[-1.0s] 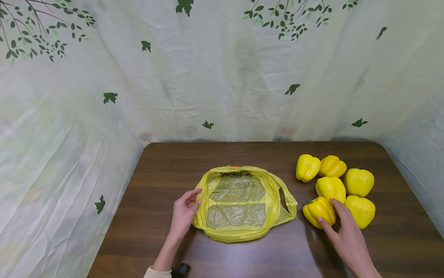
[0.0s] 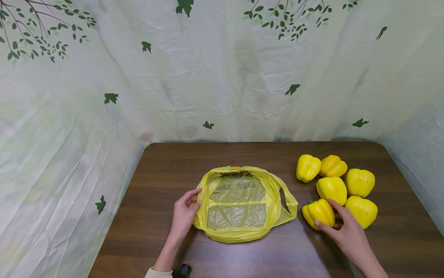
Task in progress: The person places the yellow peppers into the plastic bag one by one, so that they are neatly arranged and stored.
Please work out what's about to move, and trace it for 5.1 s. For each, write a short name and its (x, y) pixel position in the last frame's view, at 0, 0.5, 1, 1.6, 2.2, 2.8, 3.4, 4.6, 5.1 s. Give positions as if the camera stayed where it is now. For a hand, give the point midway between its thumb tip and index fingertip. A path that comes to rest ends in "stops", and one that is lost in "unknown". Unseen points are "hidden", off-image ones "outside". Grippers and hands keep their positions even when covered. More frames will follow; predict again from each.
yellow bell pepper: (318, 214) (319, 215) (318, 215) (317, 215) (315, 212) (306, 209) (294, 205) (274, 199) (263, 196)
right hand: (315, 209) (315, 211) (315, 212) (315, 211) (314, 208) (306, 203) (294, 201) (273, 196) (263, 194)

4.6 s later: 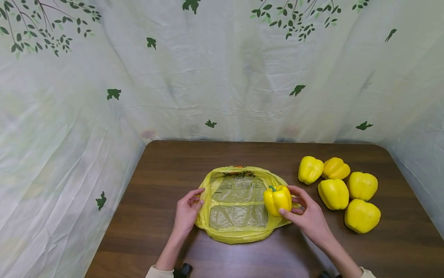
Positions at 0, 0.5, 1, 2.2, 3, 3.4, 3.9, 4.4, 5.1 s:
yellow bell pepper: (277, 200) (267, 197) (260, 193) (242, 187) (236, 185) (231, 183) (229, 183) (226, 182) (223, 183)
right hand: (276, 197) (266, 195) (258, 190) (239, 182) (231, 180) (226, 179) (222, 180) (219, 179) (216, 179)

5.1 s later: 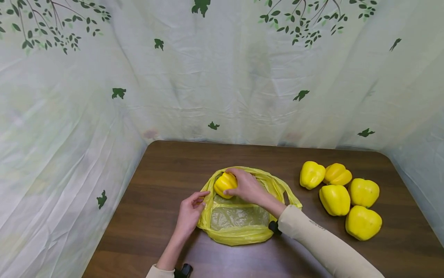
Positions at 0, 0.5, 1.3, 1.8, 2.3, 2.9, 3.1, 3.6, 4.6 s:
right hand: (219, 181) (220, 181) (220, 180) (222, 181) (228, 181) (235, 185) (238, 188) (246, 193) (274, 201)

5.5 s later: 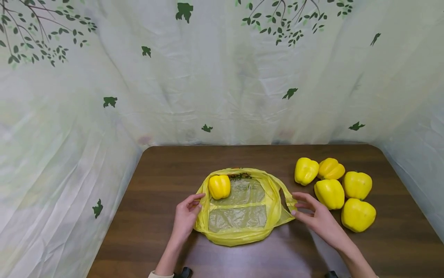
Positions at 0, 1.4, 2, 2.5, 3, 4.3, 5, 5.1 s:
right hand: (285, 201) (326, 205) (349, 208) (360, 209) (361, 207) (362, 208) stops

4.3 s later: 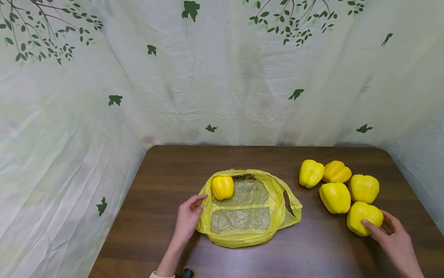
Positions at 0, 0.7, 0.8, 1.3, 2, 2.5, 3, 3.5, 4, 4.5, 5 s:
yellow bell pepper: (365, 219) (366, 222) (366, 223) (370, 223) (373, 215) (364, 209) (354, 203) (343, 199) (328, 196) (319, 191) (309, 189)
right hand: (369, 213) (369, 215) (370, 216) (374, 218) (379, 211) (368, 205) (358, 200) (346, 195) (328, 189) (318, 184) (307, 182)

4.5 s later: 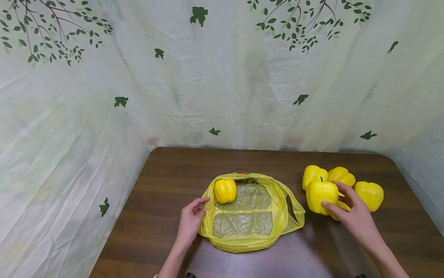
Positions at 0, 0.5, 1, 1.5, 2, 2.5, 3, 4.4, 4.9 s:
yellow bell pepper: (323, 197) (313, 195) (304, 196) (294, 197) (285, 198) (276, 198) (271, 197) (256, 192) (253, 190)
right hand: (322, 190) (311, 187) (300, 189) (288, 191) (278, 193) (270, 193) (265, 192) (249, 187) (246, 185)

